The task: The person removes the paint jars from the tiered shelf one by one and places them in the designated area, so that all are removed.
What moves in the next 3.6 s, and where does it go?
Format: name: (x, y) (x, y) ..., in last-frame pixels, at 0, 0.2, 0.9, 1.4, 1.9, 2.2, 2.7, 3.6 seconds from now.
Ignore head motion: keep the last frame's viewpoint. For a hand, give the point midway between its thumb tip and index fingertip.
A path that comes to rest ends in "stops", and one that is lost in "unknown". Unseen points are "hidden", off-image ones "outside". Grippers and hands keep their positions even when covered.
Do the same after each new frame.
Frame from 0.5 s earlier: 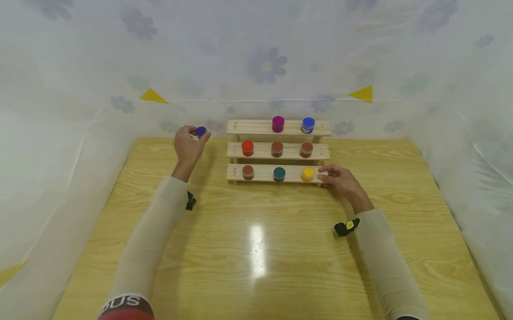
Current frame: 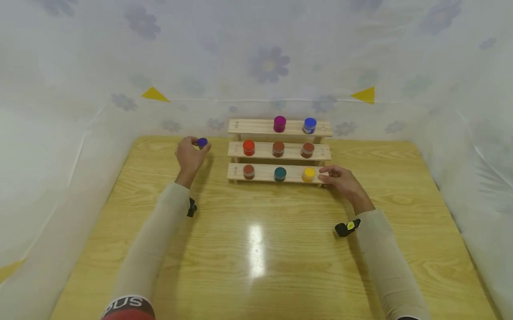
dark blue paint jar: (202, 143) (203, 148) (206, 157) (206, 157) (209, 160) stops
left hand: (207, 143) (208, 147) (211, 156) (211, 155) (212, 144) (216, 136) (226, 123) (254, 109)

